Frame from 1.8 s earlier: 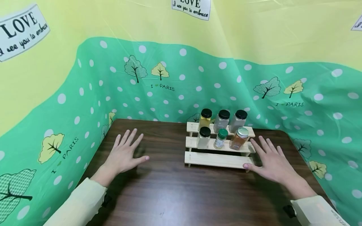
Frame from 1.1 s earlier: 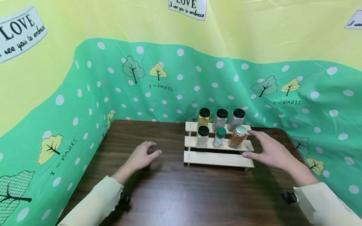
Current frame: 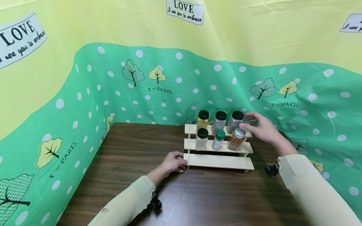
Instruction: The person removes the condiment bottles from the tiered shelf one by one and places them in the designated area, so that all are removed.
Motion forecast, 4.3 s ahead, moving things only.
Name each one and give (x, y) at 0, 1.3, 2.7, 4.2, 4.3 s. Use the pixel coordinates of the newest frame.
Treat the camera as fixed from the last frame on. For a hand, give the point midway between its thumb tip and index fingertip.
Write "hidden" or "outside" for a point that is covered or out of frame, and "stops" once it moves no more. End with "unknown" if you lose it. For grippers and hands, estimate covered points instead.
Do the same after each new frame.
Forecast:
black-lidded jar of white seasoning: (235, 121) (241, 119) (262, 145) stops
right hand: (249, 119) (251, 116) (271, 143) (239, 117) (236, 117)

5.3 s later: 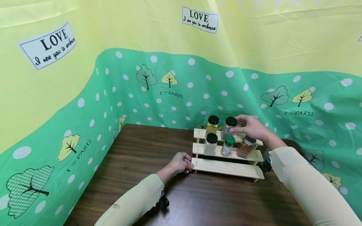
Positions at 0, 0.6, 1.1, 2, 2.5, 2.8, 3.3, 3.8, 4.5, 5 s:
black-lidded jar of pale gray seasoning: (228, 127) (239, 124) (265, 121) (299, 142) (292, 155) (289, 156) stops
right hand: (237, 127) (249, 121) (276, 116) (315, 136) (308, 150) (302, 153) (299, 152) (302, 149) (270, 128) (230, 121)

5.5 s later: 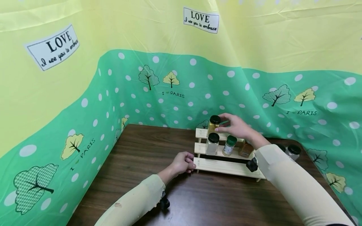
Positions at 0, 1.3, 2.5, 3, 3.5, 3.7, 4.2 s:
black-lidded jar of yellow seasoning: (214, 124) (217, 123) (268, 115) (296, 122) (312, 133) (314, 138) (311, 147)
right hand: (222, 123) (226, 121) (281, 111) (307, 120) (325, 131) (330, 135) (329, 143)

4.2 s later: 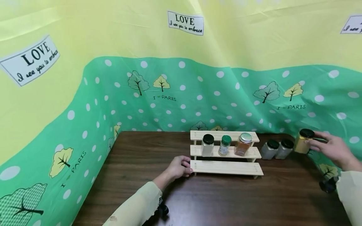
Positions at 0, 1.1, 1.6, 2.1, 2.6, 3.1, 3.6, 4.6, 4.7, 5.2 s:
black-lidded jar of yellow seasoning: (304, 141) (300, 152) (301, 151) (299, 150) (304, 150) stops
right hand: (320, 136) (316, 148) (314, 148) (314, 145) (315, 139) (291, 135) (262, 141) (251, 142) stops

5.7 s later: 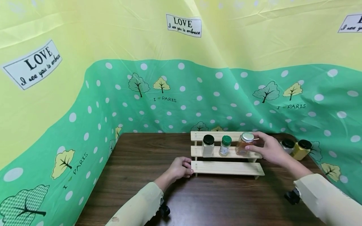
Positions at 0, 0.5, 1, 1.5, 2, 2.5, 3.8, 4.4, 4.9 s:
silver-lidded jar of orange spice: (244, 143) (252, 144) (267, 151) (277, 157) (278, 162) (279, 163) (277, 166) stops
right hand: (253, 142) (262, 143) (277, 149) (288, 155) (288, 160) (288, 161) (288, 156) (264, 145) (243, 144)

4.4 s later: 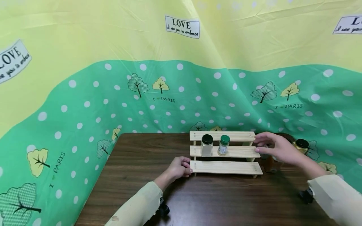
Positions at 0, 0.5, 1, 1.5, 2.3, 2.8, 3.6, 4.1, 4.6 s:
small green-capped spice bottle: (223, 145) (223, 145) (223, 145) (223, 144) (224, 144) (237, 141) (277, 140) (294, 146) (291, 156)
right hand: (262, 144) (241, 143) (231, 144) (230, 144) (230, 143) (245, 138) (289, 138) (304, 144) (301, 155)

